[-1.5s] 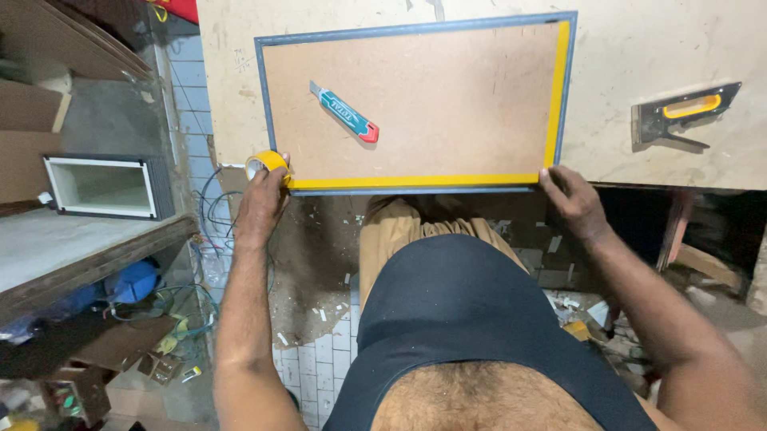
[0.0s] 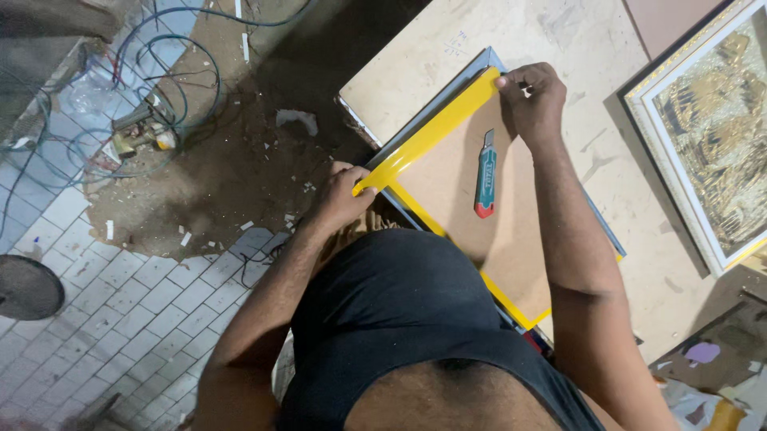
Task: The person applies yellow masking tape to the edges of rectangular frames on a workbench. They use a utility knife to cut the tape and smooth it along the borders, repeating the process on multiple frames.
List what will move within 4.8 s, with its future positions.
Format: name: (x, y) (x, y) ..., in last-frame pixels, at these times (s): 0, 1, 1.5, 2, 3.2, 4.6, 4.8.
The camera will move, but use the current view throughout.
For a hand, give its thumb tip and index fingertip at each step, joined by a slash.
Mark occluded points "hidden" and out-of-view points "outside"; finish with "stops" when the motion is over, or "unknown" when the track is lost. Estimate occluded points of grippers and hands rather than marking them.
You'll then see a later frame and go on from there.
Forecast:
yellow tape roll: (357, 186) (364, 175) (364, 173) (361, 173) (350, 167) (352, 155) (428, 176)
teal and red utility knife: (485, 176) (485, 176) (485, 176) (433, 184) hidden (479, 208) (479, 208)
left hand: (372, 191)/(366, 180) (381, 172)/(377, 173) (385, 171)/(377, 180) (379, 173)/(374, 175) (373, 177)/(350, 153) (374, 170)/(358, 143) (431, 179)/(432, 160)
right hand: (502, 80)/(509, 81) (495, 66)/(507, 65) (385, 173)/(422, 127) (422, 197)/(430, 185) (414, 186)/(402, 169) (393, 190)/(401, 159) (452, 183)/(462, 167)

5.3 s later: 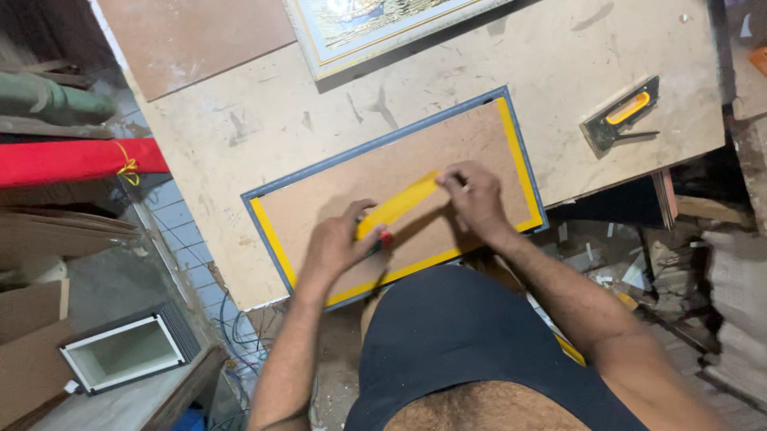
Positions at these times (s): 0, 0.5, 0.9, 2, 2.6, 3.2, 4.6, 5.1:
yellow tape roll: (363, 225) (299, 178) (301, 176) (309, 171) (243, 205) (249, 197) (245, 199) (201, 182)
teal and red utility knife: (379, 242) (379, 242) (379, 242) (379, 242) (379, 242) (379, 242) (271, 228) (315, 241)
left hand: (381, 230)/(370, 203) (316, 179)/(303, 172) (316, 178)/(302, 171) (321, 176)/(311, 160) (250, 209)/(250, 198) (254, 206)/(253, 194) (254, 207)/(249, 196) (223, 191)/(217, 181)
right hand: (441, 178)/(444, 178) (506, 98)/(512, 99) (503, 96)/(511, 98) (445, 143)/(488, 90) (454, 146)/(493, 98) (443, 134)/(490, 92) (264, 245)/(278, 235) (309, 260)/(328, 246)

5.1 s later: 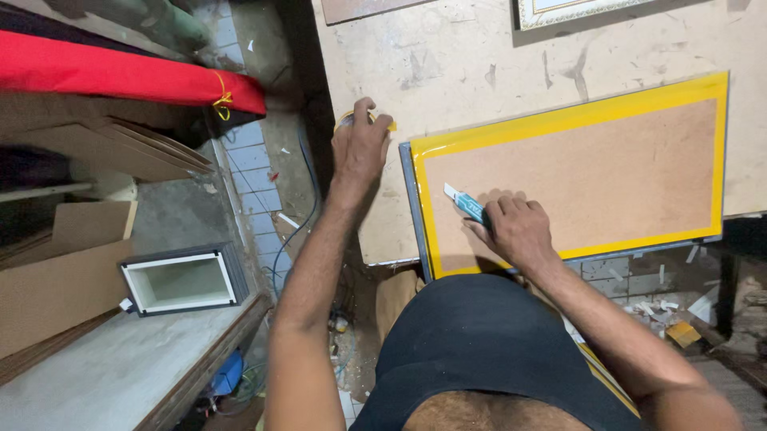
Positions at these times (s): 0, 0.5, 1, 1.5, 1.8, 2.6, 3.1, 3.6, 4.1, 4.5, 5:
picture frame with brown backing board: (569, 182) (569, 182) (569, 182) (569, 182) (569, 182) (569, 182) (549, 188) (726, 207) outside outside outside
teal and red utility knife: (470, 207) (485, 217) (485, 217) (485, 217) (485, 217) (607, 155) outside stops
left hand: (388, 137)/(387, 125) (451, 161)/(450, 147) (442, 151)/(438, 144) (438, 146)/(435, 143) (432, 150)/(427, 134) (661, 161)/(599, 142) (596, 243)/(622, 209) outside outside outside outside
right hand: (469, 226)/(492, 215) (460, 177)/(456, 147) (685, 103)/(694, 90) (541, 136)/(550, 129) (450, 158)/(449, 145) outside outside outside outside outside outside

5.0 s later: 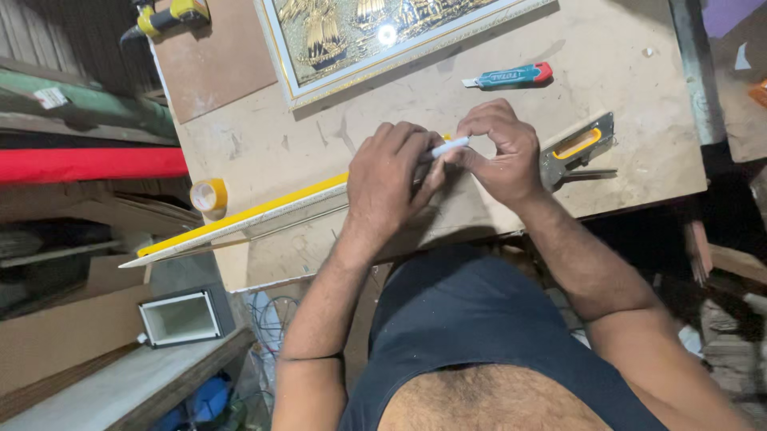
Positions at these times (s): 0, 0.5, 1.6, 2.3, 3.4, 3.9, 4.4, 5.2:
picture frame with brown backing board: (300, 210) (333, 241) (331, 218) (326, 222) (279, 324) (272, 309) (252, 264) (262, 309)
staple gun with yellow grip: (578, 151) (578, 151) (559, 173) (488, 199) (546, 170) stops
white paper corner protector: (449, 147) (470, 233) (464, 187) (463, 188) hidden hidden (467, 175) (482, 272)
white paper corner protector: hidden hidden hidden hidden hidden hidden outside (316, 156)
left hand: (444, 169)/(435, 142) (348, 283)/(348, 248) (465, 204)/(457, 186) (464, 204)/(456, 187) (226, 400)/(203, 402) unknown
right hand: (442, 155)/(459, 138) (480, 238)/(485, 228) (562, 197)/(574, 169) (479, 205)/(502, 200) (438, 205)/(414, 188) (698, 24)/outside outside (383, 144)/(401, 84)

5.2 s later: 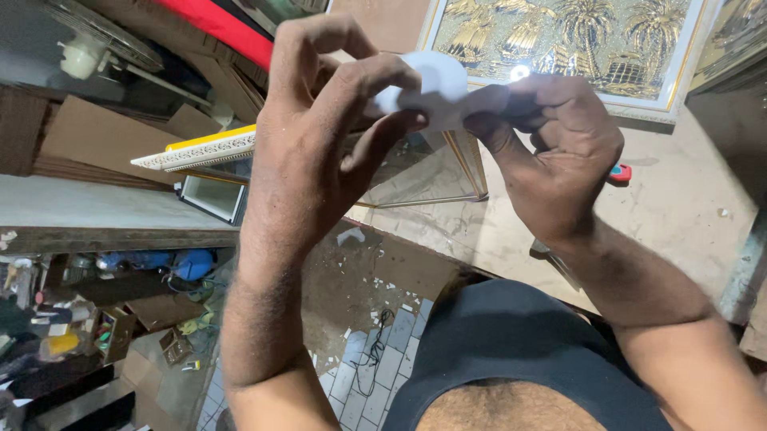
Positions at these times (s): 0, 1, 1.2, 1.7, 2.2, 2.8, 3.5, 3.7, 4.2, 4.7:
picture frame with brown backing board: (348, 162) (381, 277) (381, 222) (385, 201) (393, 214) (394, 214) (363, 196) (351, 193) (380, 178) (375, 166)
staple gun with yellow grip: (551, 255) (551, 255) (551, 255) (551, 255) (552, 252) (523, 255) (602, 240) stops
white paper corner protector: (483, 198) (435, 162) (388, 120) hidden hidden hidden hidden hidden hidden hidden
white paper corner protector: (437, 93) (479, 367) (483, 288) (497, 245) (500, 241) (497, 242) hidden hidden hidden hidden
left hand: (412, 125)/(392, 85) (375, 386)/(396, 330) (417, 323)/(430, 286) (493, 273)/(493, 238) (500, 258)/(495, 240) (502, 258)/(496, 241) (360, 242)/(335, 232) (367, 217)/(352, 215) (376, 179)/(366, 178) (494, 199)/(492, 183)
right hand: (472, 118)/(506, 87) (488, 380)/(503, 354) (500, 285)/(497, 282) (520, 253)/(504, 244) (552, 265)/(567, 257) (512, 261)/(536, 263) (490, 266)/(470, 243) (500, 236)/(484, 209) outside outside

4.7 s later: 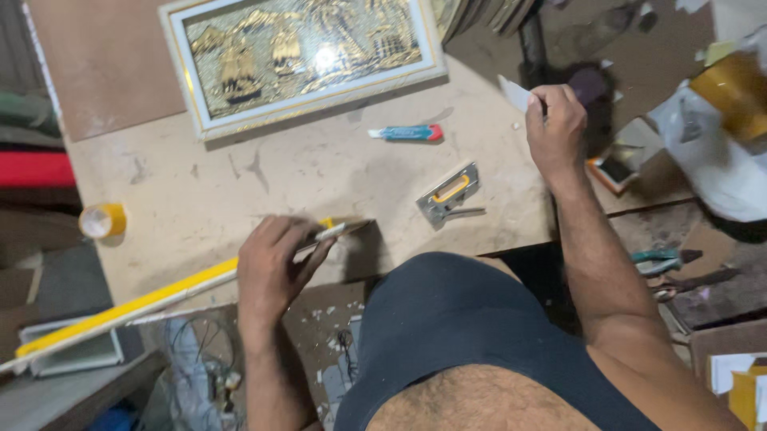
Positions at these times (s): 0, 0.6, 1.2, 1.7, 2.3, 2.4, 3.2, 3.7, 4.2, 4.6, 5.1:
picture frame with brown backing board: (180, 293) (198, 276) (206, 278) (216, 309) (262, 256) (258, 255) (253, 261) (249, 267) (269, 258) (221, 313) (269, 344)
staple gun with yellow grip: (449, 196) (449, 196) (449, 196) (449, 196) (449, 196) (449, 196) (409, 230) (404, 230) (442, 202) stops
white paper corner protector: hidden hidden hidden hidden (145, 310) (143, 308) (146, 307) (146, 310) (151, 309) (48, 379) hidden
white paper corner protector: hidden hidden hidden (340, 235) (288, 146) (289, 146) (307, 150) (304, 150) (296, 142) (273, 155) hidden
white paper corner protector: (515, 93) (323, 193) (325, 211) (349, 279) (377, 223) (376, 222) (376, 220) (376, 221) (389, 218) hidden hidden
left hand: (328, 241)/(315, 228) (307, 205)/(283, 182) (314, 222)/(307, 205) (229, 323)/(220, 293) (345, 285)/(334, 239) (367, 269)/(355, 226) (382, 234)/(375, 223) (380, 233)/(373, 220) (220, 319)/(185, 334) (173, 417)/(143, 417) (211, 386)/(167, 367)
right hand: (530, 99)/(535, 98) (348, 196)/(356, 184) (332, 216)/(338, 200) (358, 286)/(359, 271) (390, 230)/(382, 226) (388, 229)/(378, 224) (405, 241)/(420, 236) (386, 238)/(405, 233) (404, 228)/(415, 209) (368, 261)/(347, 241) (409, 173)/(407, 147)

